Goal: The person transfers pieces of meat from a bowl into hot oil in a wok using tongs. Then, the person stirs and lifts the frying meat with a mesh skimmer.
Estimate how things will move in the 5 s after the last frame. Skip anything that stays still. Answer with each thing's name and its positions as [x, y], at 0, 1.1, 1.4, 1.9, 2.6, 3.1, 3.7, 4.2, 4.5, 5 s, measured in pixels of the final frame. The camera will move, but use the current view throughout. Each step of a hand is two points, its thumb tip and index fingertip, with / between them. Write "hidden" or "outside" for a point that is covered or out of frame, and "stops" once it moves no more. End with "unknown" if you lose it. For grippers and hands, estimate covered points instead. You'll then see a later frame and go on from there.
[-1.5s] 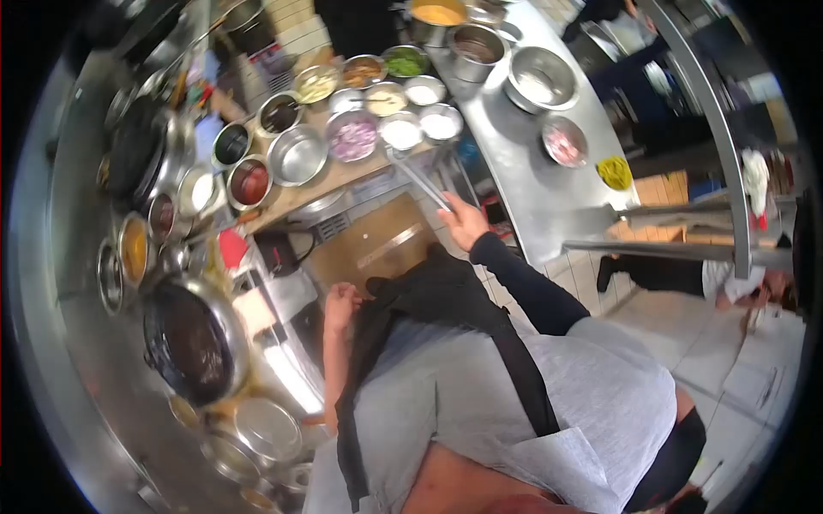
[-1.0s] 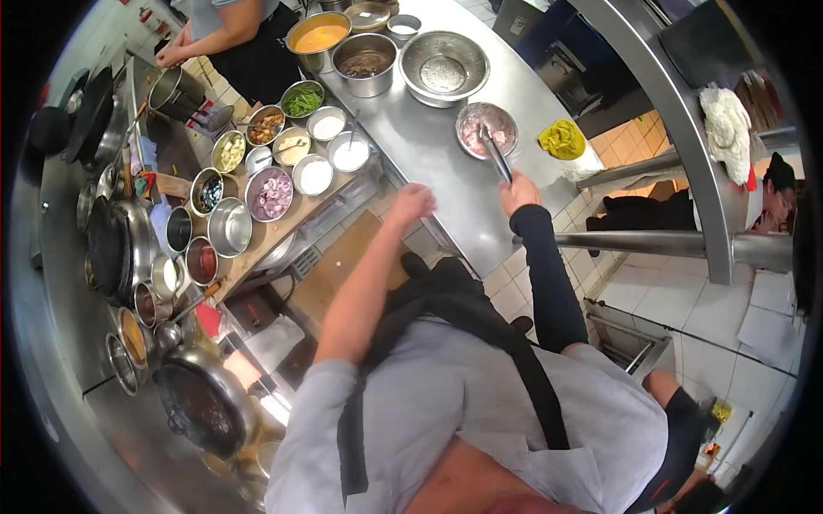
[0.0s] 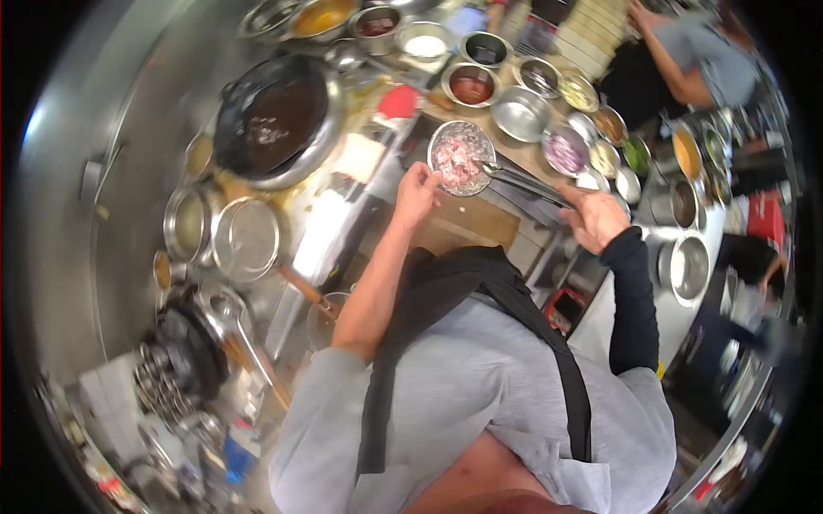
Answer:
metal tongs: [525, 182] [267, 97] [251, 115] [269, 103] [271, 134] [279, 124] [270, 79] [260, 125] [261, 125] [269, 138]
small steel meat bowl: [460, 158] [268, 177] [264, 185] [272, 185] [264, 177] [268, 174] [268, 183] [261, 189] stops
left hand: [438, 173]/[433, 178] [274, 197]/[278, 203] [271, 204]/[276, 209] [278, 206]/[283, 212] [267, 200]/[272, 206] [270, 196]/[274, 201] [271, 205]/[274, 210] [267, 213]/[270, 218] [268, 211]/[270, 216] [267, 207]/[271, 211]
right hand: [571, 213]/[564, 188] [283, 79]/[278, 77] [278, 84]/[267, 82] [295, 70]/[284, 70] [288, 104]/[280, 105] [298, 91]/[279, 100] [290, 60]/[288, 59] [279, 91]/[265, 95] [281, 87]/[265, 95] [288, 101]/[271, 110]

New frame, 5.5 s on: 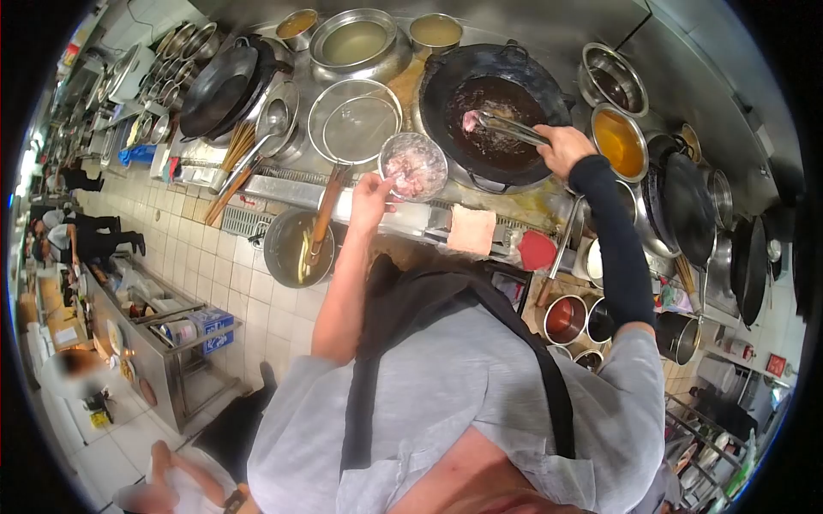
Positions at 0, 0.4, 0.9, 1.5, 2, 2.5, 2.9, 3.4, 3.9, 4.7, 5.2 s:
metal tongs: [512, 130] [525, 95] [480, 180] [500, 120] [472, 170] [507, 159] [497, 137] [487, 168] [548, 122] [471, 174] [493, 147]
left hand: [391, 180]/[385, 187] [375, 185]/[372, 191] [390, 178]/[387, 182] [386, 182]/[382, 188] [375, 178]/[373, 183] [384, 176]/[380, 181] [383, 176]/[379, 182] [381, 178]/[378, 184] [384, 176]/[378, 182] [395, 176]/[390, 181] [391, 173]/[389, 179]
right hand: [545, 148]/[540, 131] [551, 118]/[553, 108] [524, 197]/[514, 175] [523, 135]/[528, 127] [513, 189]/[505, 167] [553, 186]/[548, 165] [524, 165]/[525, 145] [536, 191]/[527, 167] [568, 142]/[572, 128] [520, 196]/[510, 172] [542, 181]/[535, 155]

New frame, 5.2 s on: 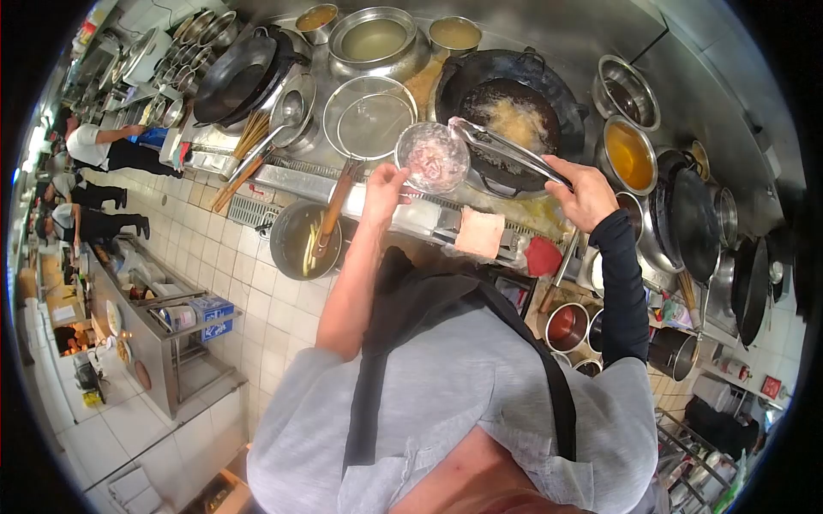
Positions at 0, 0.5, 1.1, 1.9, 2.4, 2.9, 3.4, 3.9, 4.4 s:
metal tongs: [509, 150] [512, 135] [479, 158] [522, 107] [481, 167] [515, 150] [474, 155] [488, 163] [564, 149]
small steel meat bowl: [431, 158] [408, 165] [411, 157] [417, 156] [414, 147] [419, 154] [419, 152] [427, 150] [425, 155]
left hand: [406, 169]/[403, 175] [386, 175]/[382, 182] [391, 172]/[387, 178] [392, 171]/[385, 178] [393, 167]/[389, 172] [399, 168]/[394, 175] [394, 172]/[390, 177] [405, 168]/[401, 174] [392, 173]/[389, 179]
right hand: [555, 186]/[550, 160] [535, 148]/[539, 140] [519, 178]/[513, 159] [544, 123]/[550, 119] [519, 186]/[515, 166] [552, 175]/[551, 156] [509, 175]/[506, 156] [522, 186]/[520, 165] [587, 177]/[589, 163]

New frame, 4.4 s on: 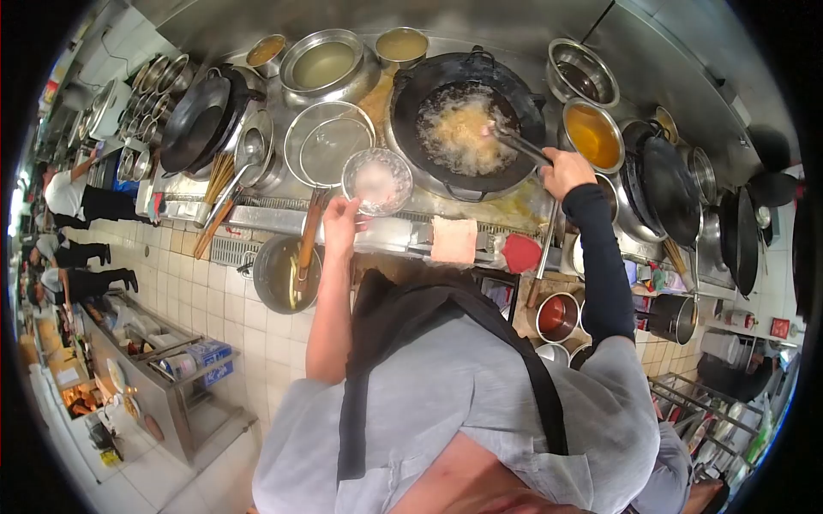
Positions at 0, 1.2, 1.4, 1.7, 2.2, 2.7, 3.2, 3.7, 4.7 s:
metal tongs: [521, 145] [565, 245] [525, 329] [500, 383] [484, 464] [503, 420] [475, 331] [397, 222] hidden
small steel meat bowl: [377, 181] [486, 247] [501, 341] [472, 466] outside outside hidden hidden hidden
white cloth: hidden hidden hidden hidden hidden hidden [449, 269] [411, 277] hidden
left hand: [356, 199]/[353, 205] [420, 223]/[416, 225] [453, 282]/[449, 279] [457, 394]/[456, 390] [430, 485]/[435, 486] [422, 316]/[415, 316] [449, 280]/[448, 284] [399, 279]/[396, 279] [302, 256]/[308, 261]
right hand: [548, 169]/[548, 155] [556, 306]/[563, 292] [510, 379]/[521, 366] [470, 437]/[484, 427] [463, 499]/[469, 487] [489, 461]/[487, 450] [463, 374]/[464, 364] [398, 265]/[403, 254] [306, 84]/[313, 84]

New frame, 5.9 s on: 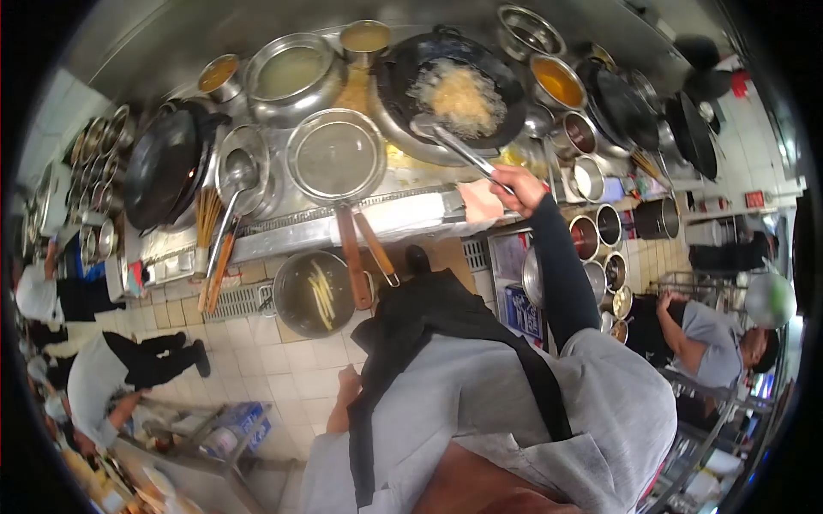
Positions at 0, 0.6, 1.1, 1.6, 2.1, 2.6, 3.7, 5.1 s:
metal tongs: [460, 149] [533, 178] [527, 192] [530, 178] [520, 179] stops
small mesh skimmer with light wooden handle: [333, 157] [333, 157] [333, 157] [333, 157] [333, 157] [333, 157] [342, 54] [458, 88]
white cloth: hidden hidden hidden hidden [460, 240] [481, 254] hidden hidden
left hand: [360, 371]/[354, 373] [337, 309]/[340, 316] [375, 353]/[369, 355] [394, 314]/[391, 321] [456, 286]/[450, 290] [481, 224]/[479, 234] [348, 264]/[365, 261] [372, 326]/[372, 329]
right hand: [496, 173]/[494, 176] [538, 197]/[541, 193] [543, 209]/[548, 200] [553, 197]/[554, 192] [469, 230]/[463, 233] [482, 235]/[480, 233] [403, 154]/[407, 148] [536, 158]/[529, 149]

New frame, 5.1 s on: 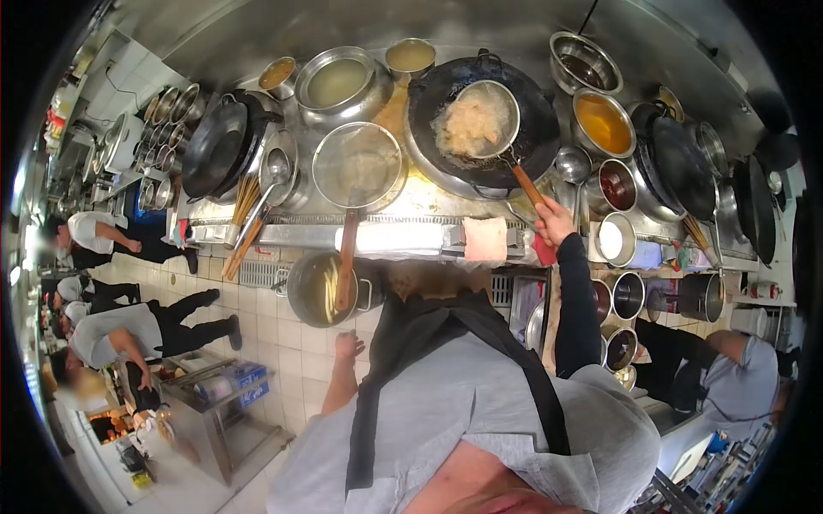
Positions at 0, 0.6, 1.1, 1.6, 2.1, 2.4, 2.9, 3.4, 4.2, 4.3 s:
small mesh skimmer with light wooden handle: [485, 120] [446, 122] [458, 126] [480, 99] [541, 111] [502, 132] [513, 131] [515, 131] [528, 127] [523, 128]
left hand: [355, 331]/[355, 333] [366, 335]/[364, 335] [367, 344]/[368, 347] [375, 355]/[371, 354] [374, 357]/[372, 356] [369, 348]/[368, 350] [369, 351]/[370, 355] [366, 345]/[366, 349] [370, 349]/[373, 353] [370, 350]/[371, 354]
right hand: [538, 207]/[539, 196] [488, 231]/[495, 204] [518, 238]/[521, 211] [530, 216]/[534, 190] [563, 211]/[568, 195] [545, 217]/[543, 213] [552, 226]/[549, 222] [557, 223]/[554, 220] [557, 217]/[555, 210] [559, 218]/[559, 210]

